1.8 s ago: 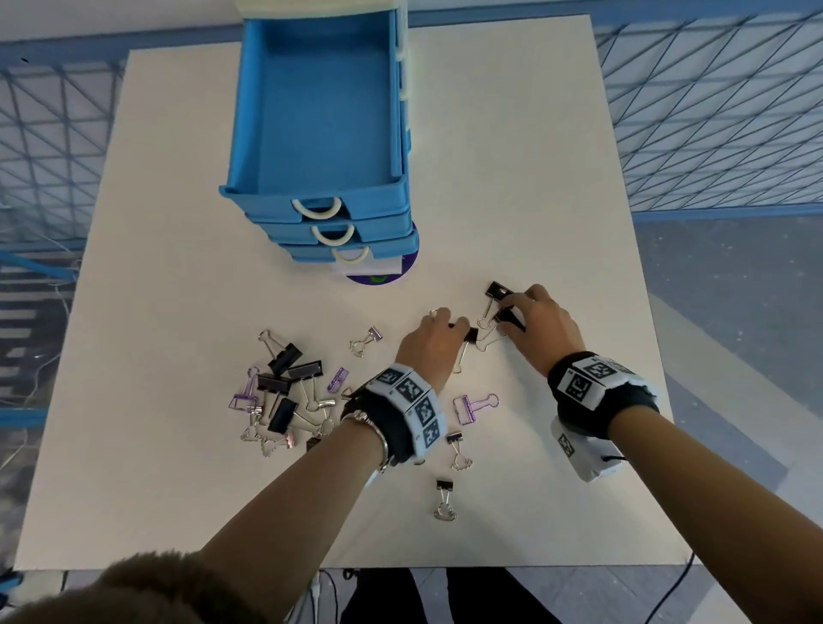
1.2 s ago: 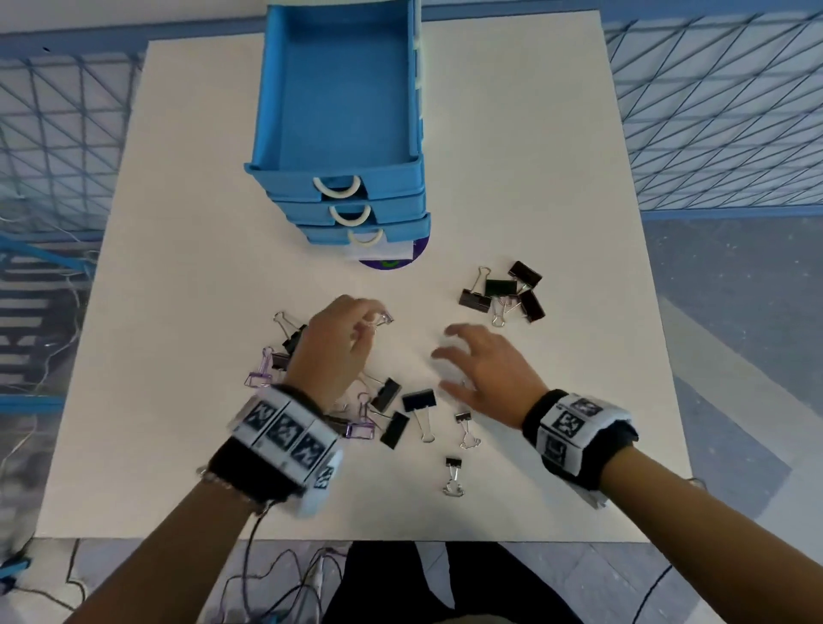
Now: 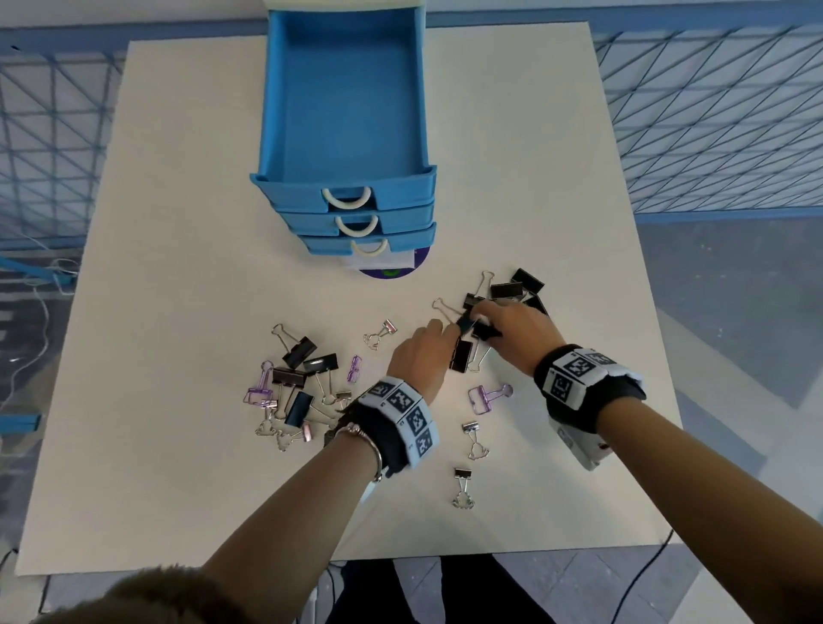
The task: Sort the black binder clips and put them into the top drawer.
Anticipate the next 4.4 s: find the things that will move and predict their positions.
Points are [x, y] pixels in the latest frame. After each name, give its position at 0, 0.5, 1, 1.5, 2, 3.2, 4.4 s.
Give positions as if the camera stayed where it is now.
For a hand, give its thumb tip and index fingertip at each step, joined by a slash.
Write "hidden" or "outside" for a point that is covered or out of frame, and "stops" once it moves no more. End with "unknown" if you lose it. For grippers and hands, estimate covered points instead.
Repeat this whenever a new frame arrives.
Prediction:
black binder clip: [486, 331] [503, 328] stops
black binder clip: [460, 355] [470, 337] stops
black binder clip: [464, 324] [482, 309] stops
black binder clip: [320, 364] [320, 364] [320, 364] [320, 364] hidden [366, 378] [533, 341]
black binder clip: [298, 352] [298, 352] [298, 352] [298, 352] [298, 352] [310, 355] [469, 341]
purple binder clip: [259, 390] [259, 390] [223, 401] [185, 413] hidden [166, 414] [166, 414]
purple binder clip: [486, 398] [494, 397] [310, 380] [263, 384] [202, 395] [191, 405] [191, 405]
purple binder clip: [354, 369] [354, 369] [354, 369] [353, 369] [219, 389] hidden [216, 413]
left hand: [440, 349]/[450, 329] [489, 407]/[495, 374] [311, 401]/[310, 375] [256, 395]/[252, 367] [183, 424]/[195, 413] [306, 366]/[309, 340] [456, 350]/[470, 323]
right hand: [489, 335]/[472, 316] [505, 390]/[495, 378] [416, 382]/[412, 359] [351, 360]/[351, 363] [220, 378]/[227, 387] [368, 382]/[367, 369] [539, 348]/[549, 327]

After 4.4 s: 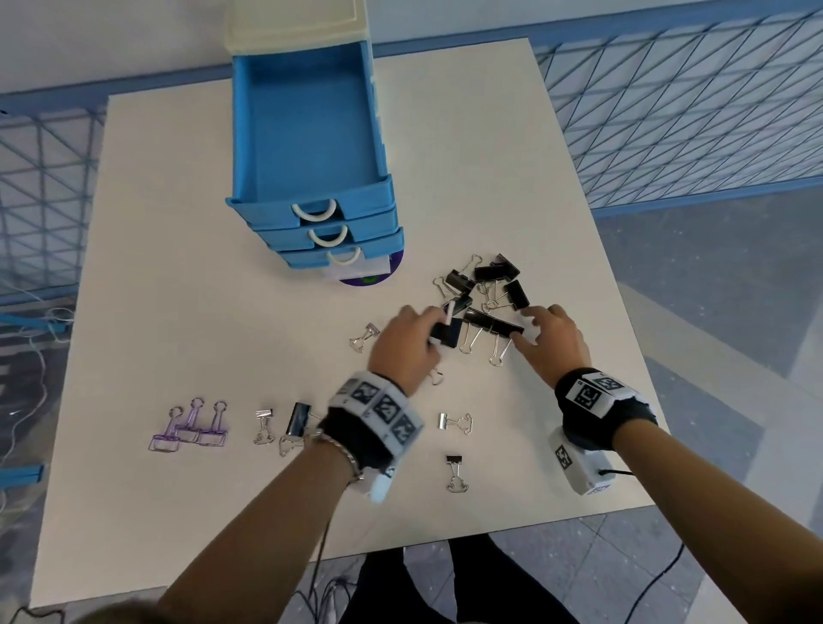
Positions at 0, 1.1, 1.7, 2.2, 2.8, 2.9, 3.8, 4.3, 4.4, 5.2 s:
black binder clip: [335, 443] [335, 443] [324, 429] [522, 334] [526, 362] stops
black binder clip: [297, 419] [299, 412] [292, 411] [297, 406] [414, 367] [433, 367] [433, 373] stops
black binder clip: [445, 333] [488, 352] stops
purple binder clip: hidden [372, 430] [374, 432] [375, 434] hidden hidden [356, 475] [218, 469] [193, 465] [165, 461]
silver binder clip: hidden hidden hidden [372, 404] [372, 404] [372, 404] [372, 404] [301, 442] [289, 442] [351, 437]
silver binder clip: hidden hidden [299, 444] [299, 444] [299, 444] [299, 444] [299, 444] [231, 476] stops
left hand: [433, 342]/[443, 316] [306, 416]/[299, 394] [298, 417]/[297, 388] [294, 416]/[296, 400] [418, 365]/[410, 355] [433, 362]/[426, 354] [339, 505]/[334, 516] [207, 496]/[208, 499] [187, 488]/[191, 489] [295, 401]/[304, 369]
right hand: [512, 334]/[520, 314] [345, 444]/[346, 415] [321, 436]/[325, 421] [513, 339]/[518, 326] [518, 364]/[532, 335] [516, 368]/[524, 338] [385, 449]/[377, 429] [326, 475]/[318, 453] [303, 501]/[288, 472] [347, 487]/[370, 436]

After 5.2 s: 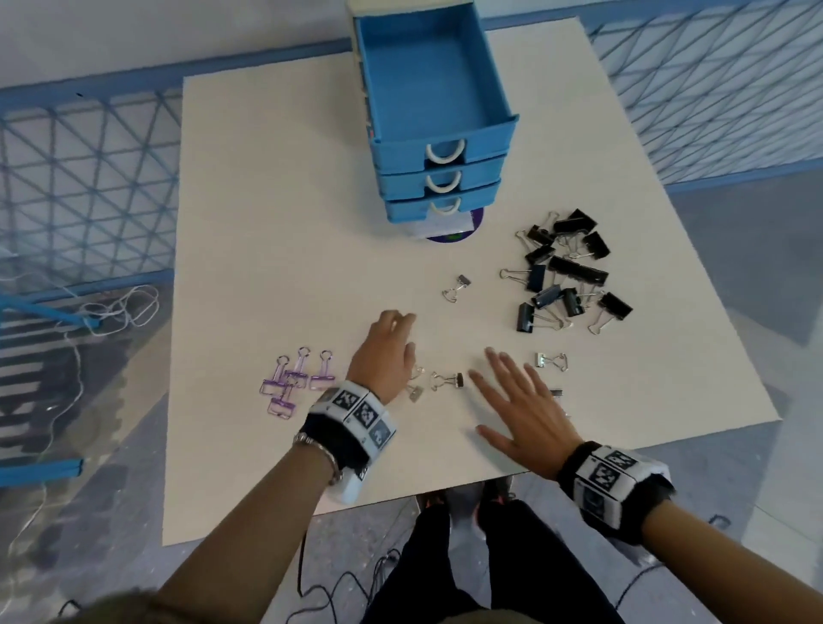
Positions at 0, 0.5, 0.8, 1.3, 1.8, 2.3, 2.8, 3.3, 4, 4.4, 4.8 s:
black binder clip: [583, 221] [583, 221] [583, 221] [583, 221] [583, 221] [573, 227] [559, 274] [559, 283] [577, 280] [573, 280] [571, 276]
black binder clip: [595, 246] [595, 246] [595, 246] [595, 246] [595, 246] hidden hidden hidden [590, 313] [587, 302] [584, 292]
black binder clip: [540, 235] [540, 235] [540, 235] [540, 235] [540, 235] [540, 235] [540, 235] [541, 238] [546, 272] [542, 275] [538, 278]
black binder clip: [615, 306] [615, 306] [615, 306] [615, 306] [615, 306] [621, 306] [612, 354] [602, 365] stops
black binder clip: [572, 302] [572, 302] [572, 302] [572, 302] [572, 302] [569, 305] [559, 336] [561, 354] stops
silver binder clip: [458, 287] [459, 306] [435, 342] hidden hidden hidden hidden hidden hidden hidden hidden
silver binder clip: [557, 394] [546, 401] [472, 394] hidden hidden hidden hidden hidden hidden hidden hidden
silver binder clip: [549, 360] [532, 363] [454, 360] hidden hidden hidden hidden hidden hidden hidden hidden
silver binder clip: hidden hidden hidden [375, 356] [396, 350] [406, 344] [406, 344] hidden hidden hidden hidden
silver binder clip: [450, 381] [450, 381] [450, 381] [402, 345] hidden hidden hidden hidden hidden hidden hidden
left hand: [410, 340]/[412, 313] [453, 345]/[455, 305] [437, 383]/[423, 334] [425, 412]/[398, 373] [485, 387]/[435, 342] [602, 309]/[560, 245] [584, 346]/[556, 292] [591, 343]/[541, 289] [555, 325]/[521, 286] [550, 302]/[548, 270] [533, 286]/[536, 280]
right hand: [472, 412]/[476, 374] [555, 411]/[545, 373] [484, 406]/[473, 361] [429, 417]/[418, 381] [519, 330]/[519, 297] [597, 308]/[562, 222] [585, 355]/[548, 280] [555, 301]/[536, 227] [577, 291]/[569, 253] [578, 299]/[570, 267] [589, 291]/[570, 264]

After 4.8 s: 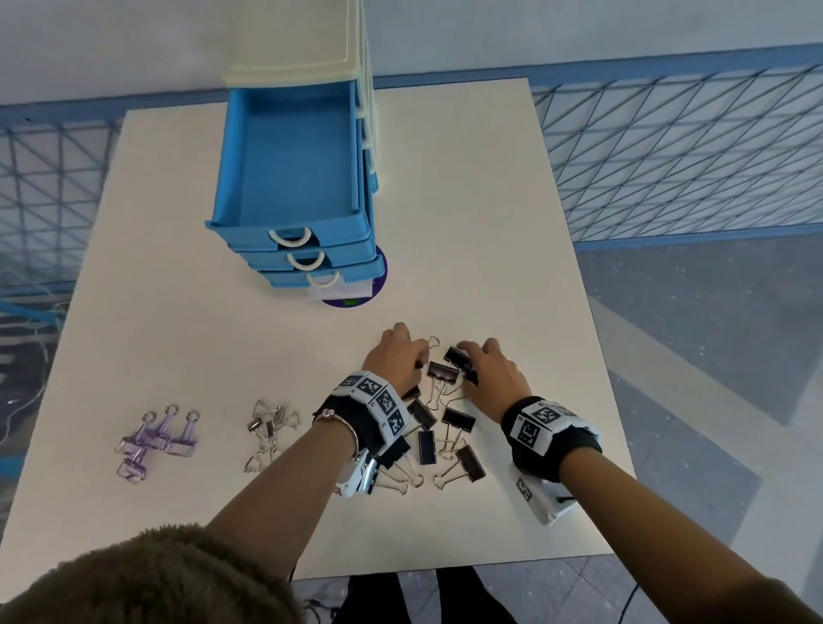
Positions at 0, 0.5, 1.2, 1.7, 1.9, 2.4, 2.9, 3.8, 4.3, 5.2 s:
black binder clip: [458, 359] [455, 356] [452, 347] [463, 350] [466, 346] [465, 347] [430, 223] [323, 132] stops
black binder clip: [471, 377] [467, 373] hidden hidden hidden [474, 361] [436, 261] [334, 161] stops
black binder clip: [442, 372] [441, 371] [373, 259] [305, 174] [300, 175] [300, 175] [300, 175] [300, 175] [300, 175] hidden
black binder clip: [422, 358] hidden hidden hidden [268, 188] [268, 188] [268, 188] [268, 188] [268, 188] hidden
left hand: [414, 366]/[422, 358] [434, 374]/[438, 352] [376, 269]/[379, 245] [287, 162]/[281, 143] [319, 226]/[335, 203] [392, 416]/[404, 374] [390, 410]/[399, 372] [391, 391]/[392, 361] [376, 313]/[368, 275] [368, 326]/[385, 300]
right hand: [470, 379]/[459, 345] [467, 374]/[446, 336] [464, 368]/[450, 342] [465, 372]/[457, 345] [469, 368]/[459, 341] [465, 371]/[459, 342] [417, 255]/[413, 212] [404, 194]/[381, 169] [452, 429]/[444, 387] [454, 474]/[450, 407]

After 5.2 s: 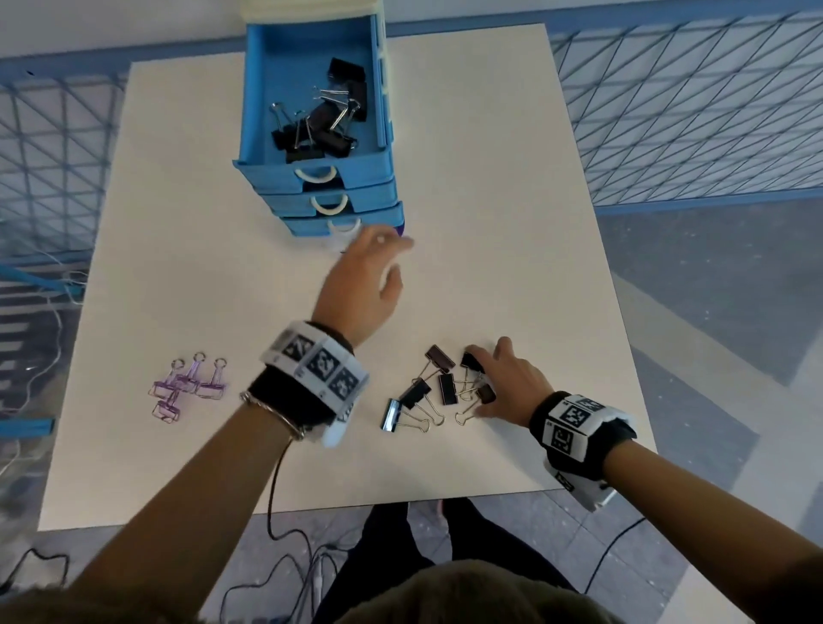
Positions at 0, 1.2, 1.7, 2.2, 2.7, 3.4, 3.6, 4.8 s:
black binder clip: [485, 392] hidden [499, 389] [499, 389] [496, 386] [482, 350] [479, 347] [463, 327]
black binder clip: [391, 414] hidden hidden [399, 378] [300, 77] hidden hidden hidden
black binder clip: [472, 363] hidden [439, 339] [439, 339] [439, 339] [439, 339] [423, 332] [380, 311]
black binder clip: [447, 389] [460, 374] [348, 108] hidden hidden hidden hidden hidden
black binder clip: [440, 359] [440, 359] [440, 359] [440, 359] [440, 359] [458, 327] [449, 325] [448, 307]
left hand: [395, 265]/[411, 240] [403, 432]/[425, 380] [410, 456]/[425, 389] [408, 382]/[406, 332] [329, 111]/[295, 56] [412, 276]/[429, 249] [419, 353]/[432, 319] [404, 326]/[412, 310]
right hand: [474, 413]/[469, 352] [452, 391]/[451, 354] [323, 134]/[346, 92] [426, 150]/[425, 121] [481, 408]/[484, 341] [471, 356]/[456, 311] [460, 349]/[437, 301] [453, 338]/[448, 295]

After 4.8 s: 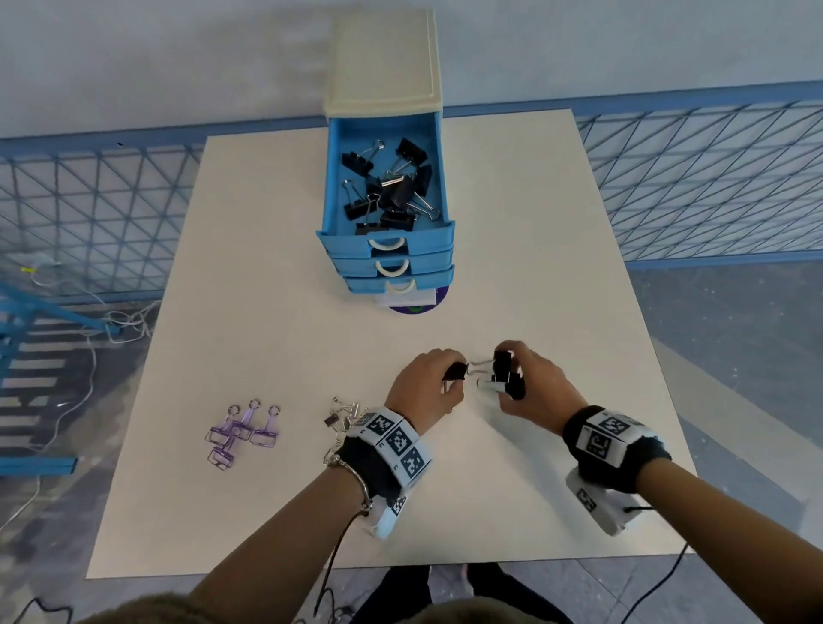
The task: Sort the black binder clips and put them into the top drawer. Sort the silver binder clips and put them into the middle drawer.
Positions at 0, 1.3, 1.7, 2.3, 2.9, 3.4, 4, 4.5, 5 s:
blue top drawer: [386, 184] [386, 184] [386, 184] hidden hidden hidden hidden [393, 127] [393, 127]
left hand: [458, 381]/[465, 366] [374, 219]/[382, 195] unknown
right hand: [503, 394]/[497, 352] [427, 169]/[427, 143] unknown

